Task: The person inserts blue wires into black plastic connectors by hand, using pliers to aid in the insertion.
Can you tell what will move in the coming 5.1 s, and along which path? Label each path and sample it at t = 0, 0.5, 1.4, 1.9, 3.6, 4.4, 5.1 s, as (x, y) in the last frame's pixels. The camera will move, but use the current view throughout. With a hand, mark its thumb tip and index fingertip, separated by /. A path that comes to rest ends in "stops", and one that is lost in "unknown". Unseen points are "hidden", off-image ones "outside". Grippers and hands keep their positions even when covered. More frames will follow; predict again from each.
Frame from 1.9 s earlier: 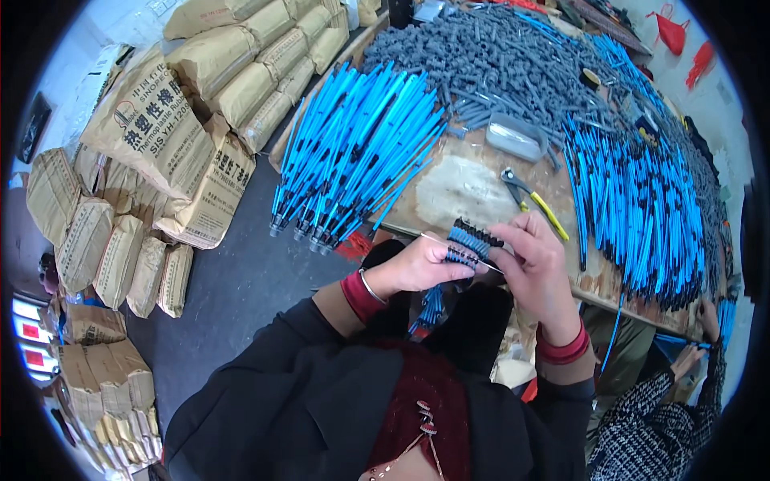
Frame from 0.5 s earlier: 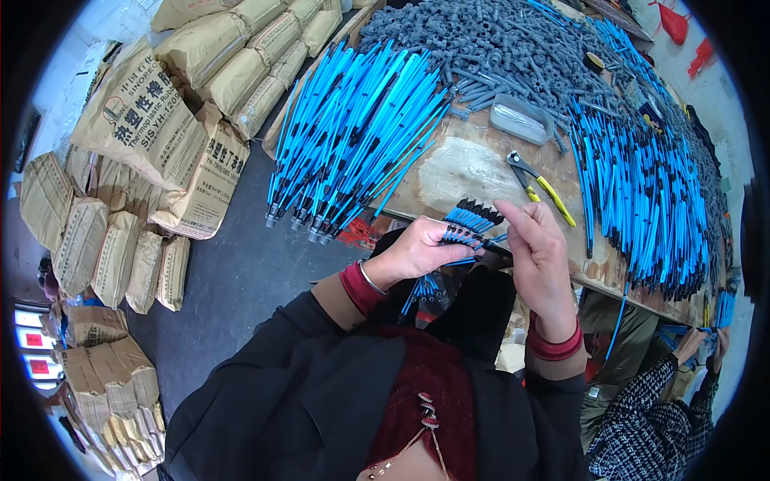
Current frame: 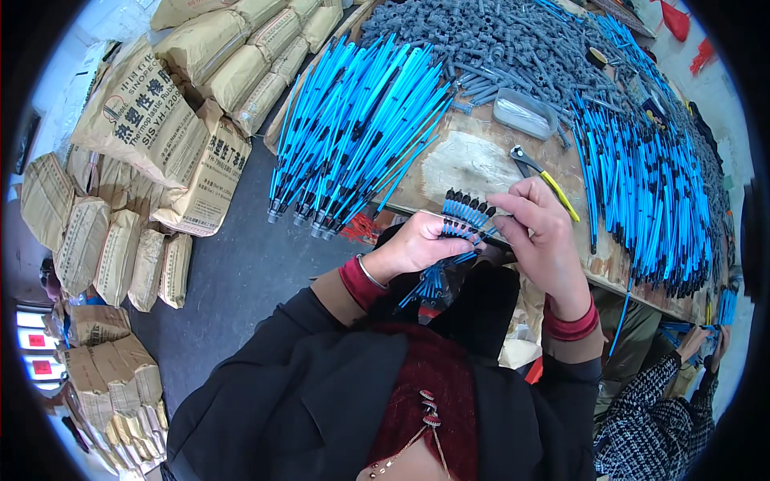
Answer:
bundle of blue ribs with black connectors: (458, 225) (460, 224) (460, 226) (458, 225) (473, 224) (465, 292) (457, 246)
left hand: (466, 248)/(478, 241) (469, 250)/(480, 242) (469, 252)/(476, 245) (472, 252)/(482, 243) (491, 239)/(500, 229) (468, 310)/(481, 305) (452, 280)/(468, 267)
right hand: (502, 220)/(496, 199) (492, 220)/(493, 197) (490, 218)/(486, 200) (481, 213)/(475, 189) (520, 221)/(516, 217) (558, 220)/(556, 216) (579, 111)/(579, 110)

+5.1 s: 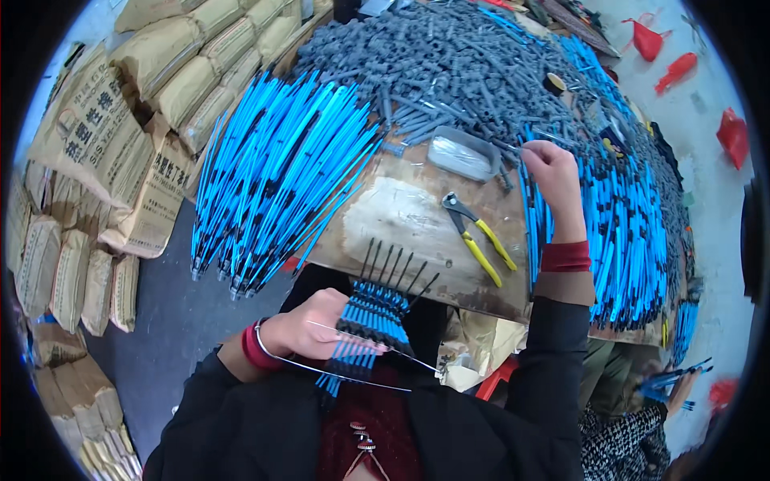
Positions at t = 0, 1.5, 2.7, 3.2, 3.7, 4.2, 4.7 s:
bundle of blue ribs with black connectors: (373, 319) (398, 332) (394, 328) (388, 320) (387, 313) (380, 305) (376, 301)
thin metal wire: (513, 148) (465, 283) (456, 268) (440, 249) (425, 237) (411, 227) (392, 221)
left hand: (368, 353)/(384, 341) (383, 356)/(389, 351) (378, 353)/(381, 345) (387, 354)/(402, 342) (385, 348)/(398, 339) (380, 343)/(395, 333) (380, 340)/(392, 330)
right hand: (526, 151)/(526, 149) (477, 297)/(471, 283) (472, 279)/(466, 268) (459, 262)/(451, 251) (443, 245)/(435, 237) (429, 237)/(425, 229) (416, 226)/(398, 211)

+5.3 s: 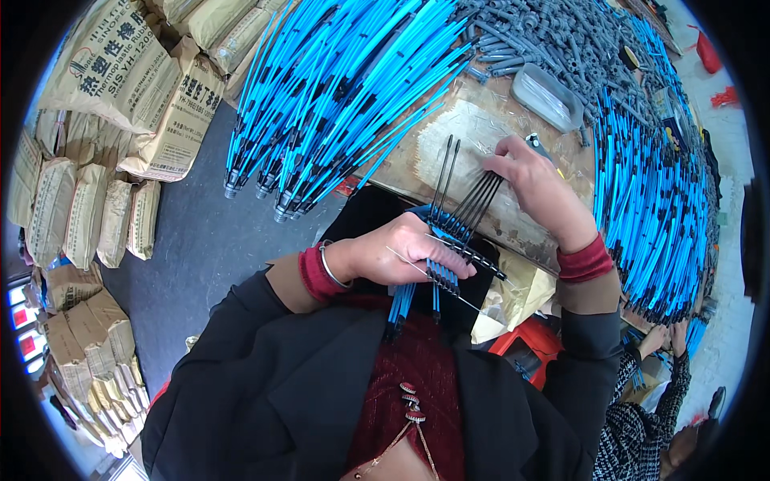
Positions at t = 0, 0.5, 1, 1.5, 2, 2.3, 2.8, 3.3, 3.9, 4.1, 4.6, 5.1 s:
bundle of blue ribs with black connectors: (446, 234) (448, 234) (446, 231) (449, 233) (448, 231) (447, 230) (447, 229) (446, 229) (444, 228) (444, 227) (444, 227) (438, 296)
thin metal wire: (484, 167) (486, 169) (489, 170) (492, 172) (485, 166) (484, 166) (483, 165) (482, 163) (478, 149) (476, 148) (475, 147) (478, 192)
left hand: (445, 282)/(465, 274) (444, 277)/(467, 271) (445, 277)/(466, 268) (449, 278)/(469, 269) (447, 274)/(468, 266) (446, 273)/(467, 265) (445, 276)/(468, 265) (444, 274)/(463, 265) (441, 267)/(454, 260) (442, 267)/(456, 260) (441, 268)/(457, 261) (423, 322)/(442, 329)

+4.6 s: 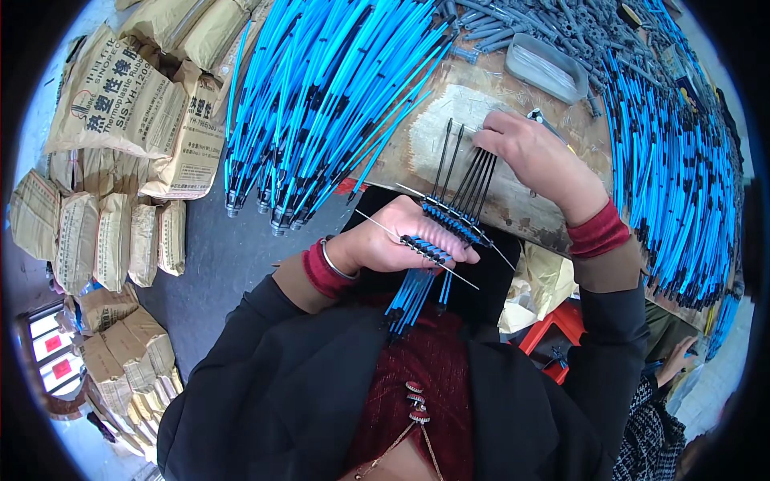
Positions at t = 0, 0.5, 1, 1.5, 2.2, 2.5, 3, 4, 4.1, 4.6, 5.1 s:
bundle of blue ribs with black connectors: (446, 224) (444, 297) (435, 299) (460, 273) (451, 276) (453, 268) (450, 259) (449, 273) (445, 277) (444, 271) (443, 267)
thin metal wire: (473, 133) (479, 182) (478, 208) (476, 231) (473, 231) (472, 231) (470, 231) (475, 247) (471, 249) (475, 245) (474, 240)
gray plastic hub: hidden hidden hidden hidden hidden hidden hidden (424, 214) (419, 228) (430, 232) (432, 230)
left hand: (444, 268)/(460, 260) (427, 326)/(446, 332) (431, 338)/(444, 331) (470, 289)/(478, 282) (457, 266)/(469, 239) (449, 278)/(460, 237) (549, 56)/(550, 17) (416, 213)/(433, 181) (414, 229)/(429, 204) (418, 230)/(442, 197) (422, 228)/(442, 199)
right hand: (500, 151)/(484, 144) (491, 206)/(468, 195) (435, 300)/(418, 283) (449, 290)/(467, 251) (433, 268)/(453, 253) (439, 262)/(454, 249) (443, 251)/(452, 244) (445, 264)/(447, 260) (443, 266)/(444, 263) (440, 263)/(445, 257) (438, 260)/(444, 253)

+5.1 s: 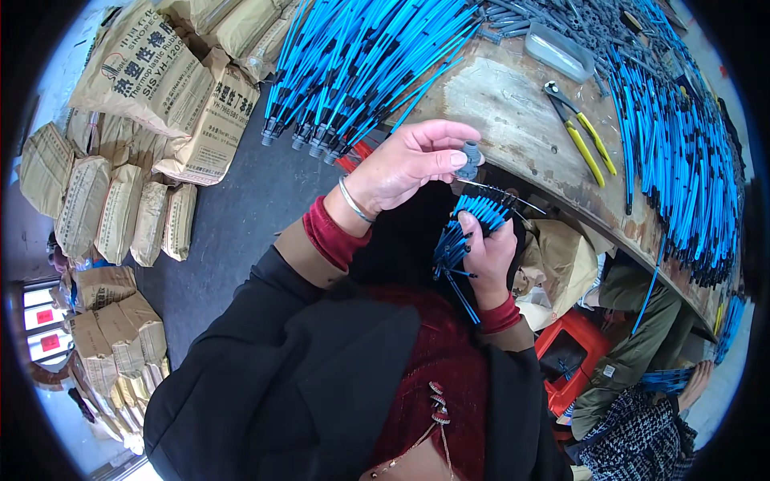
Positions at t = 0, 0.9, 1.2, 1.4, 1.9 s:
left hand: (460, 155)/(477, 136) (467, 191)/(478, 141) (465, 189)/(475, 150) (462, 191)/(473, 159) (457, 190)/(467, 155)

